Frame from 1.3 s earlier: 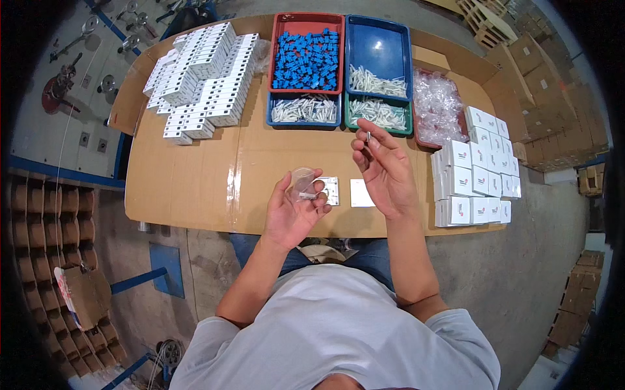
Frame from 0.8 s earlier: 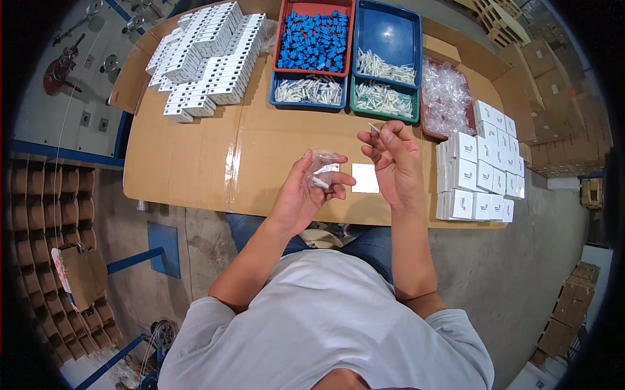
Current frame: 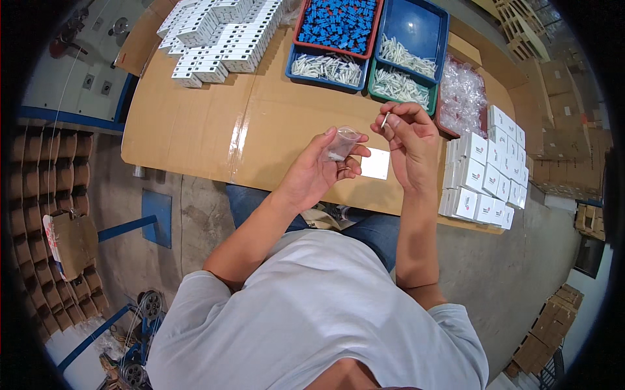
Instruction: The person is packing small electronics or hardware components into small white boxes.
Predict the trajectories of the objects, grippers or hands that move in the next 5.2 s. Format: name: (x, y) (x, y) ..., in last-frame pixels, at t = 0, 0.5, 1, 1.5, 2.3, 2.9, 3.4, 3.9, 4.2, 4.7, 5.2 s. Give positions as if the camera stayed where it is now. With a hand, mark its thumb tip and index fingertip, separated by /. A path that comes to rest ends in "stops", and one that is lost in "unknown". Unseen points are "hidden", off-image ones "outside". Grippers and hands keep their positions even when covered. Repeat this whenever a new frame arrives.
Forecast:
small clear plastic bag with white wall plugs: (342, 145) (342, 147) (340, 145) (335, 148) (330, 154) (332, 153) (334, 153) (335, 153) (334, 152) (333, 151) (341, 143)
small metal screw: (385, 120) (373, 117) (345, 132) hidden hidden hidden hidden hidden hidden hidden hidden
small metal screw: hidden hidden hidden hidden hidden hidden hidden hidden (414, 90) (404, 98) (389, 127)
left hand: (329, 127)/(365, 139) (329, 127)/(366, 142) (327, 126)/(361, 137) (323, 124)/(355, 135) (317, 139)/(349, 151) (321, 139)/(349, 151) stops
right hand: (394, 119)/(394, 109) (378, 118)/(375, 107) (359, 131)/(352, 124) (349, 144)/(345, 141) (376, 125)/(375, 123) (404, 101)/(402, 99) (390, 96)/(388, 91) (403, 92)/(403, 89) (415, 84)/(413, 88) (411, 100)/(403, 97) (392, 129)/(387, 121)

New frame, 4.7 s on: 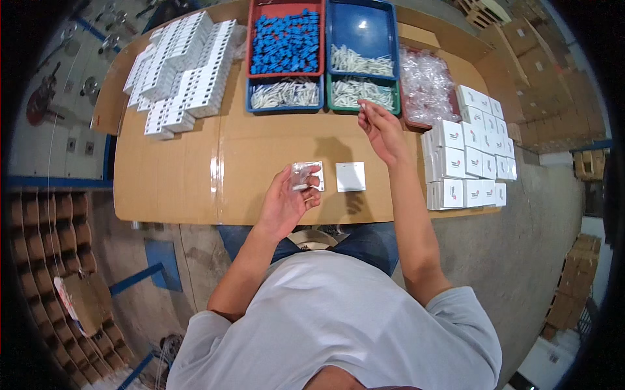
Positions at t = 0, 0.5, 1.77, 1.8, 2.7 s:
small metal screw: (363, 105) (348, 142) hidden hidden hidden
left hand: (285, 166)/(316, 169) (288, 157)/(324, 157) (298, 165)/(330, 170) (298, 165)/(330, 170) (300, 168)/(323, 163)
right hand: (371, 105)/(363, 104) (351, 143)/(345, 136) (317, 171)/(313, 167) stops

